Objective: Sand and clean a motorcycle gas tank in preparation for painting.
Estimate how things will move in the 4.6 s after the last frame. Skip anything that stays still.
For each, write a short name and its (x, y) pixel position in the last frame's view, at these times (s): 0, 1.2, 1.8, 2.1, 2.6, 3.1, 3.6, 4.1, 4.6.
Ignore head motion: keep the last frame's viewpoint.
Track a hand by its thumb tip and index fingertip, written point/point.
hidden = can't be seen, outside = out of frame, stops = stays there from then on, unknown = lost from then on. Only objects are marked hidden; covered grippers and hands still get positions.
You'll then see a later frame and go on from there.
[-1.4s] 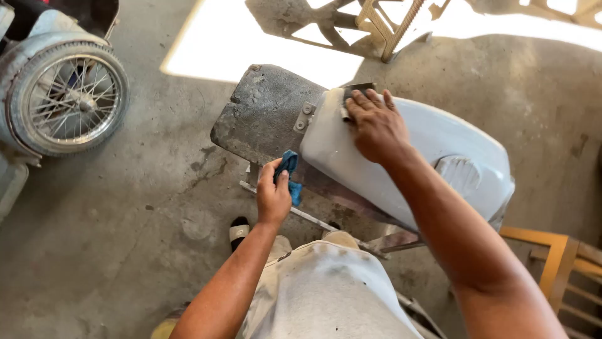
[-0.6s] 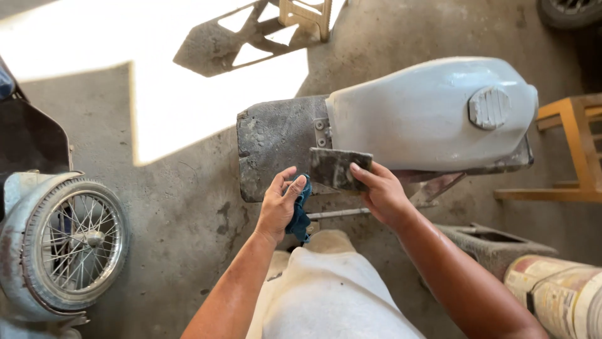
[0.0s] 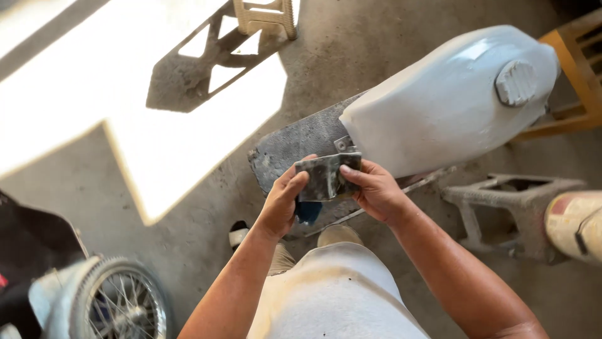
dark sandpaper block: (328, 177) (299, 76) outside outside outside outside outside outside outside
blue cloth rag: (308, 210) (405, 111) (422, 51) (454, 63) (475, 26) (490, 22) (521, 12) (540, 0) outside
left hand: (301, 173)/(313, 159) (292, 71)/(299, 77) outside outside outside outside outside outside outside
right hand: (348, 164)/(337, 162) (425, 103)/(431, 105) (423, 61)/(431, 49) (457, 67)/(477, 58) (469, 19)/(486, 15) (464, 21)/(500, 21) (495, 5)/(505, 5) (525, 5)/outside (534, 2)/outside

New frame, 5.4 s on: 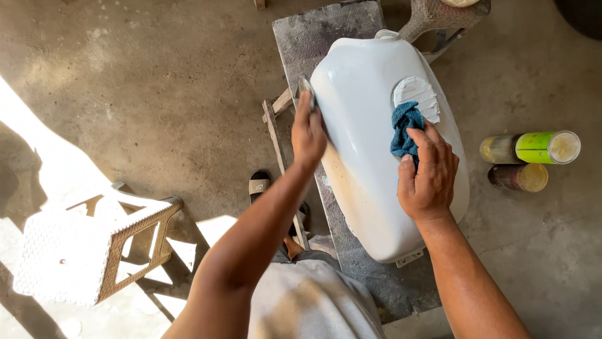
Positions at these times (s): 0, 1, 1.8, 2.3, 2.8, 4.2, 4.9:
dark sandpaper block: (306, 93) (361, 165) (360, 100) (369, 72) (328, 55) (380, 79) (378, 68)
blue cloth rag: (407, 131) (406, 127) (409, 143) (406, 141) (407, 141) (407, 138) (407, 135)
left hand: (316, 120)/(312, 98) (349, 178)/(359, 154) (351, 120)/(359, 92) (359, 97)/(369, 75) (324, 68)/(322, 57) (365, 81)/(376, 70) (363, 75)/(372, 67)
right hand: (406, 159)/(411, 131) (407, 153)/(412, 125) (400, 151)/(412, 148) (399, 154)/(409, 150) (402, 149)/(413, 146) stops

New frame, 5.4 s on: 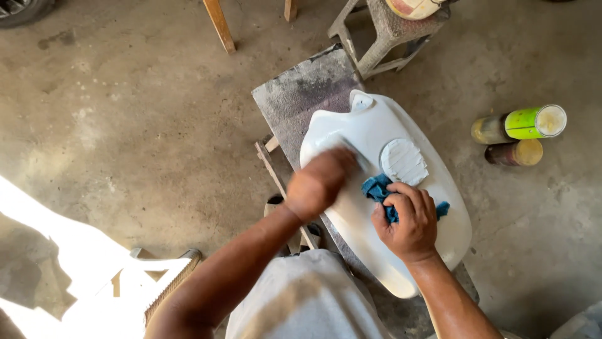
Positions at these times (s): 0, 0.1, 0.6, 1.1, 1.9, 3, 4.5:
dark sandpaper block: (344, 153) (343, 143) (357, 154) (304, 118) (321, 117) (267, 183) (399, 237)
blue cloth rag: (383, 192) (383, 188) (379, 192) (374, 183) (395, 178) (357, 169) (456, 214)
left hand: (339, 164)/(348, 152) (335, 164)/(345, 151) (345, 164)/(357, 148) (300, 130)/(303, 118) (327, 141)/(337, 125) (266, 191)/(267, 183) (396, 248)/(411, 238)
right hand: (379, 198)/(389, 197) (378, 200)/(387, 199) (379, 195)/(383, 194) (379, 193)/(384, 189) (411, 184)/(417, 179) (326, 205)/(341, 165) (447, 243)/(450, 222)

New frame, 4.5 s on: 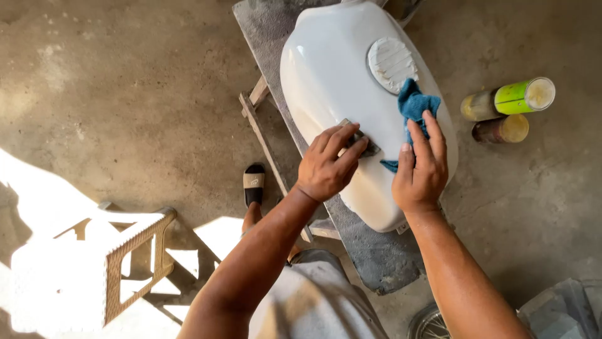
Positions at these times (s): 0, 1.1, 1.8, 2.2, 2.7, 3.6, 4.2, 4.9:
dark sandpaper block: (357, 140) (343, 143) (361, 163) (341, 133) (324, 133) (361, 122) (388, 167) (282, 87)
blue cloth rag: (416, 111) (410, 116) (400, 110) (396, 112) (400, 113) (419, 132) (439, 153) (431, 180)
left hand: (356, 155)/(369, 138) (342, 150)/(356, 160) (349, 155)/(350, 146) (319, 133)/(318, 124) (314, 128)/(319, 131) (348, 143)/(370, 132) (381, 178)/(390, 164) (272, 96)/(287, 88)
right hand: (407, 144)/(410, 122) (410, 151)/(408, 127) (405, 145)/(399, 123) (399, 149)/(395, 125) (404, 149)/(398, 127) (430, 153)/(426, 134) (452, 169)/(447, 152) (367, 207)/(408, 184)

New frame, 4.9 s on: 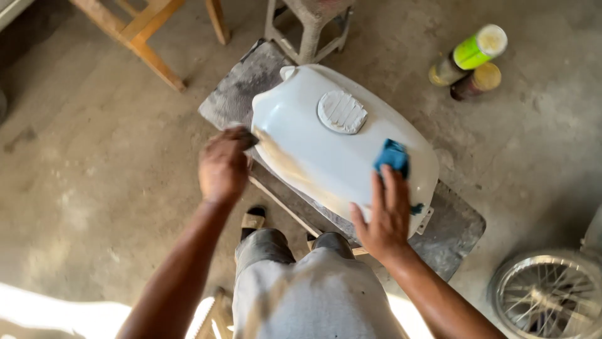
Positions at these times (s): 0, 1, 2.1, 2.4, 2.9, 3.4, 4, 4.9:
dark sandpaper block: (245, 139) (247, 104) (399, 175) (421, 182) (422, 170) hidden hidden (403, 147)
blue cloth rag: (393, 162) (374, 130) (417, 204) (423, 208) (418, 215) (402, 215) (389, 222) (371, 231)
left hand: (240, 150)/(249, 138) (241, 110)/(247, 101) (402, 202)/(413, 200) (414, 193)/(424, 189) (422, 181)/(419, 182) (416, 192)/(411, 189) (396, 182)/(388, 179) (385, 163)/(374, 160)
right hand: (352, 204)/(376, 172) (367, 150)/(370, 137) (416, 217)/(423, 200) (420, 218)/(429, 201) (421, 227)/(425, 213) (402, 230)/(406, 218) (392, 241)/(398, 231) (371, 249)/(380, 246)

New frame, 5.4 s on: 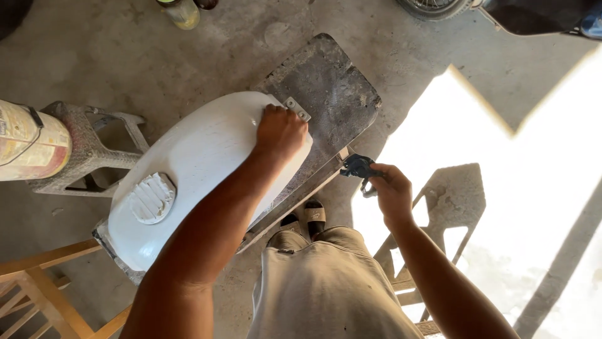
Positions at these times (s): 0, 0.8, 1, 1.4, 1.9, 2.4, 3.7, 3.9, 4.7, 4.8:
dark sandpaper block: (247, 131) (220, 165) (221, 206) (129, 240) (181, 232) (288, 208) (257, 179) (284, 146) (280, 150) (291, 136)
blue cloth rag: (359, 169) (345, 150) (270, 129) (234, 139) (195, 276) (191, 249) (212, 164) (212, 166) (210, 171) (212, 165)
left hand: (312, 144)/(302, 142) (224, 191)/(230, 179) (216, 222)/(221, 212) (123, 247)/(126, 232) (167, 234)/(181, 214) (187, 251)/(200, 240) (245, 141)/(248, 102) (244, 141)/(246, 103) (242, 142)/(246, 108) (240, 143)/(244, 108)
right hand: (372, 177)/(370, 168) (351, 156)/(354, 139) (273, 147)/(270, 130) (264, 148)/(258, 138) (192, 242)/(196, 231) (286, 216)/(285, 215) (257, 183)/(263, 173) (284, 154)/(289, 146) (281, 153)/(281, 151) (289, 139)/(292, 136)

